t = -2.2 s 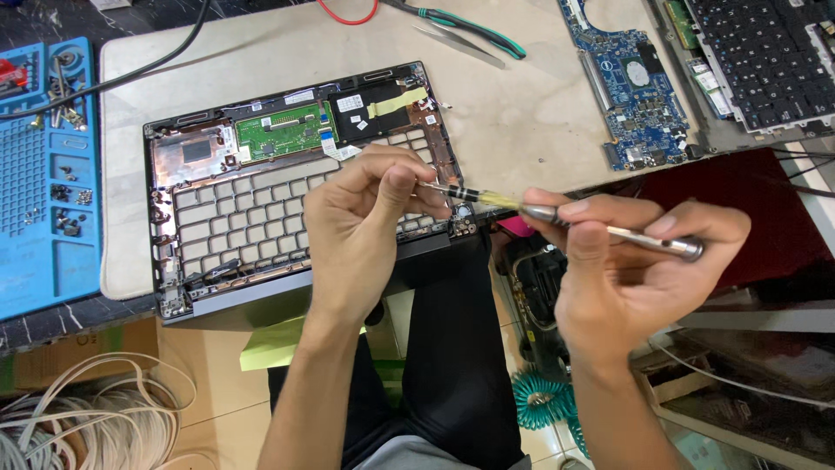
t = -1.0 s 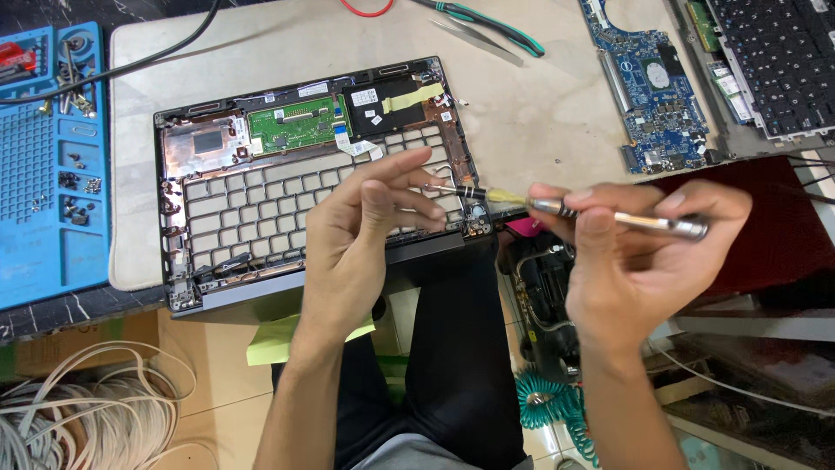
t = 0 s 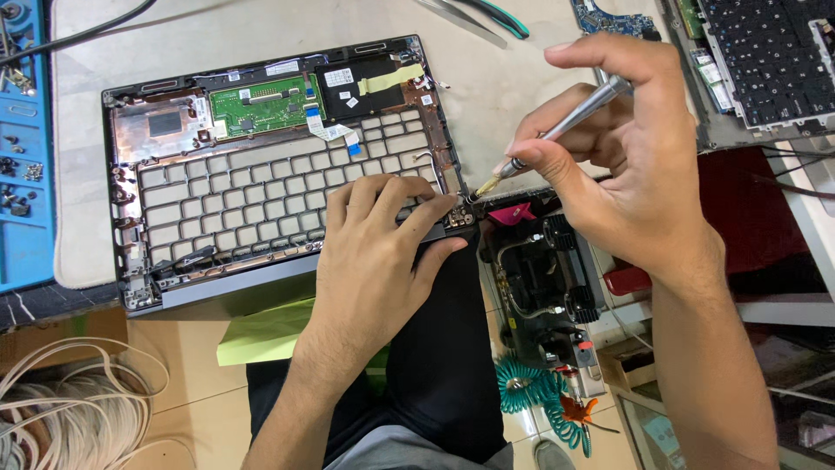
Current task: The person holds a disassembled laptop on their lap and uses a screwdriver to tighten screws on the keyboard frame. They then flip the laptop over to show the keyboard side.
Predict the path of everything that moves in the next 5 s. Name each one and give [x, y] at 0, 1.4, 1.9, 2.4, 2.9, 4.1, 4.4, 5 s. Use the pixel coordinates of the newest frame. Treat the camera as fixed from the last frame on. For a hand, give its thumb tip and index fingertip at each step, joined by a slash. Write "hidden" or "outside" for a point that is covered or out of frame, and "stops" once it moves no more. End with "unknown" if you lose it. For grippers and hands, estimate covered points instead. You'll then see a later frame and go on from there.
silver precision screwdriver: [551, 136] [490, 153] [493, 156] [495, 155] [495, 159] [487, 157] [625, 107] [769, 132]
left hand: [466, 238]/[450, 197] [462, 240]/[441, 193] [463, 240]/[444, 195] [463, 239]/[442, 197] [465, 239]/[443, 198] [463, 241]/[444, 198] [490, 233]/[452, 183] [541, 143]/[538, 146]
right hand: [514, 145]/[562, 64] [464, 173]/[490, 135] [471, 168]/[484, 146] [469, 174]/[495, 126] [472, 182]/[470, 132] [453, 170]/[479, 136] [599, 73]/[662, 53] [793, 97]/outside

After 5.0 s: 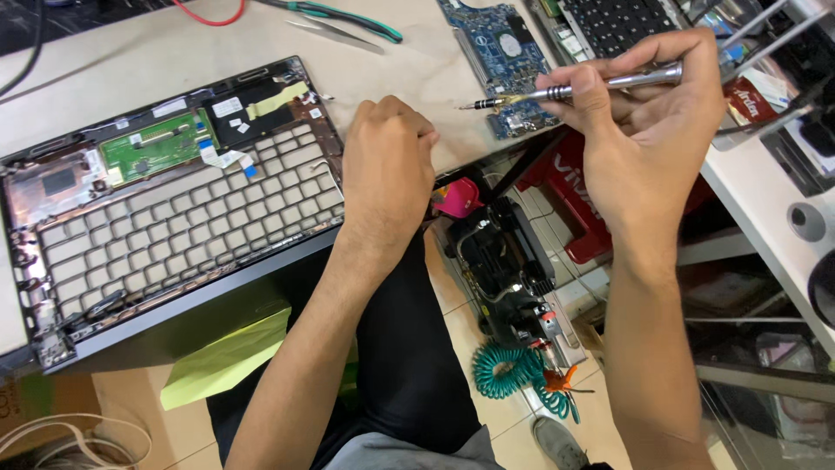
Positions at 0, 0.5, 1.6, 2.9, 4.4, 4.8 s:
silver precision screwdriver: [571, 90] [507, 115] [380, 153] [360, 141] [315, 164] [327, 162]
left hand: [431, 135]/[430, 139] [354, 100]/[364, 91] [240, 137]/[269, 132] [360, 249]/[330, 217] stops
right hand: [580, 58]/[620, 68] [538, 105]/[595, 109] [406, 153]/[461, 162] [342, 151]/[340, 87] [304, 208]/[279, 146] [294, 191]/[300, 145]

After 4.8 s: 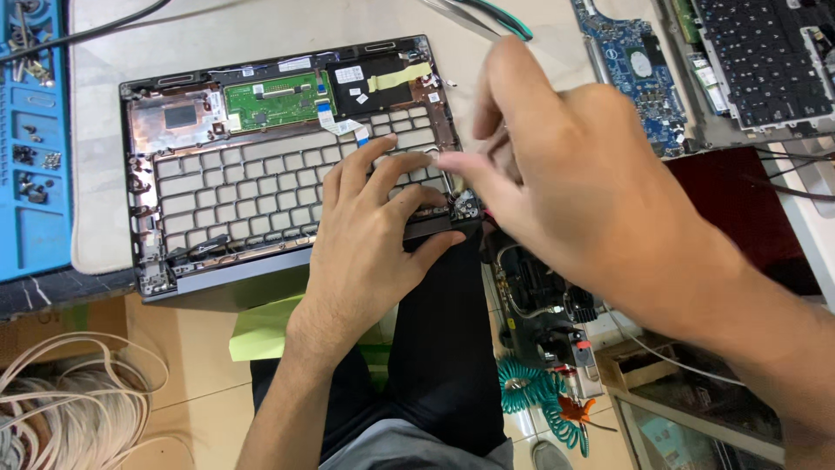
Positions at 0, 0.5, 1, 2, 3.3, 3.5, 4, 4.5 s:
silver precision screwdriver: [492, 151] [492, 143] [517, 128] outside [70, 175] [115, 182] [165, 188] [186, 190]
left hand: [462, 236]/[438, 204] [463, 235]/[437, 203] [461, 237]/[433, 199] outside outside outside outside/[6, 200] outside/[25, 213]
right hand: [442, 173]/[479, 129] [462, 157]/[480, 131] [476, 138]/[510, 110] [1, 149]/[28, 138] [67, 176]/[134, 163] [129, 180]/[177, 175] [184, 186]/[225, 178] [200, 185]/[245, 176]

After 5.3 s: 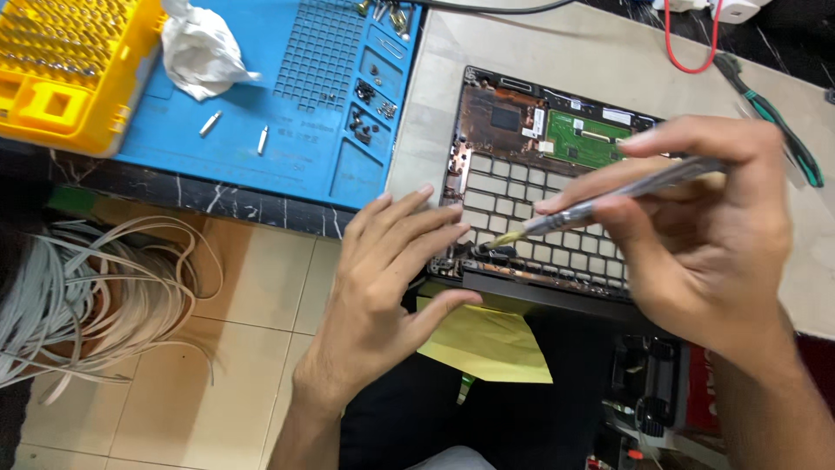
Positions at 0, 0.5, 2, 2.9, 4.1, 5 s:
silver precision screwdriver: [587, 210] [569, 218] [635, 234] [632, 238] [586, 212] [510, 253]
left hand: [483, 296]/[466, 226] [484, 299]/[449, 263] [456, 250]/[451, 234] [447, 240]/[446, 231] [478, 296]/[451, 251] [478, 298]/[449, 262]
right hand: [601, 199]/[640, 150] [570, 218]/[599, 171] [686, 232]/[744, 202] [667, 237]/[743, 217] [579, 220]/[626, 152] [521, 260]/[538, 252]

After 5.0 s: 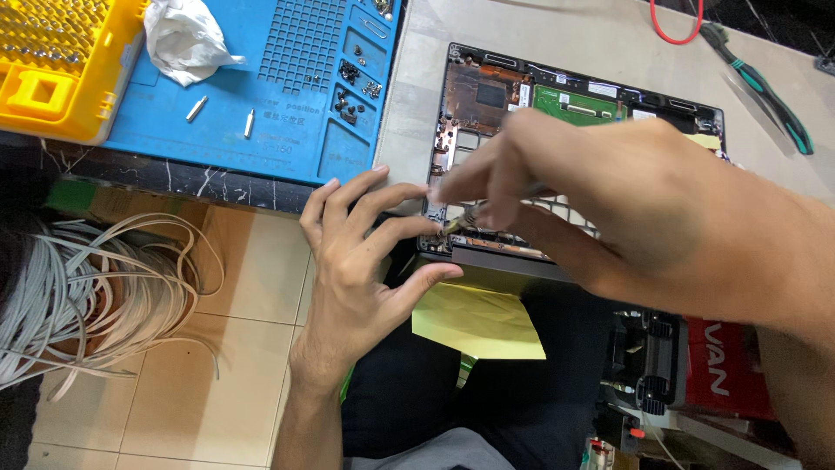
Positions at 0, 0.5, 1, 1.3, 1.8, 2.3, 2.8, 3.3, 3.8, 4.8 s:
silver precision screwdriver: [485, 210] [477, 195] [476, 204] [476, 196] [478, 198] [484, 198] [489, 201] [494, 202] [488, 199] [479, 70]
left hand: [464, 267]/[435, 232] [467, 277]/[429, 242] [468, 276]/[430, 243] [467, 273]/[430, 242] [468, 274]/[431, 240] [469, 271]/[430, 240] [472, 272]/[432, 237] [472, 270]/[433, 239] [473, 270]/[434, 239] [326, 77]/[319, 67]
right hand: [497, 216]/[512, 206] [429, 188]/[488, 168] [449, 204]/[472, 183] [449, 188]/[469, 179] [462, 233]/[463, 172] [443, 186]/[496, 174] [475, 226]/[475, 181] [474, 206]/[493, 196] [475, 200]/[476, 192] [478, 35]/[514, 7]

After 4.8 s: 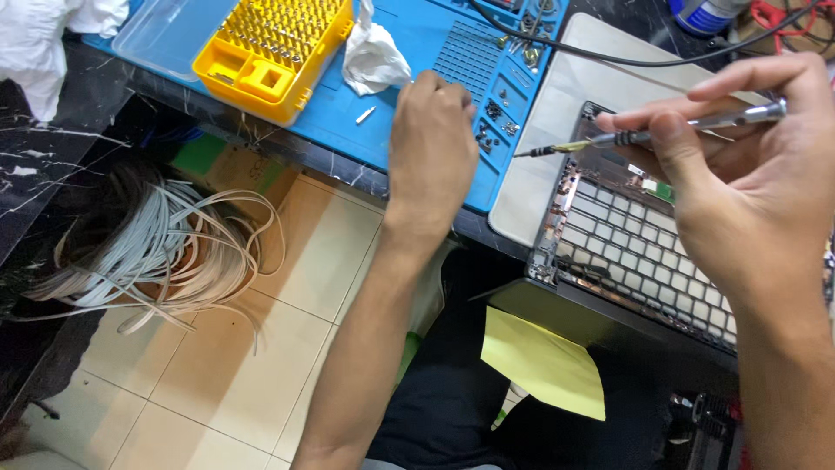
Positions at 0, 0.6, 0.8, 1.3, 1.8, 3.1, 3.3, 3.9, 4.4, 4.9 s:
silver precision screwdriver: [652, 133] [687, 140] [740, 189] [778, 266] [752, 277] [799, 239] [790, 235] [701, 239] [652, 238] [652, 235]
left hand: [471, 110]/[467, 100] [475, 104]/[478, 91] [533, 136]/[529, 137] [575, 182]/[581, 185] [575, 192]/[587, 194] [594, 298]/[566, 254] [592, 301]/[571, 254] [591, 310]/[577, 256] [590, 312]/[571, 259] [586, 319]/[570, 259]
right hand: [659, 105]/[706, 91] [704, 112]/[754, 102] [808, 193]/outside [832, 267]/outside [797, 298]/outside [816, 226]/outside [810, 220]/outside [676, 239]/[722, 204] [627, 243]/[654, 231] [616, 242]/[654, 207]

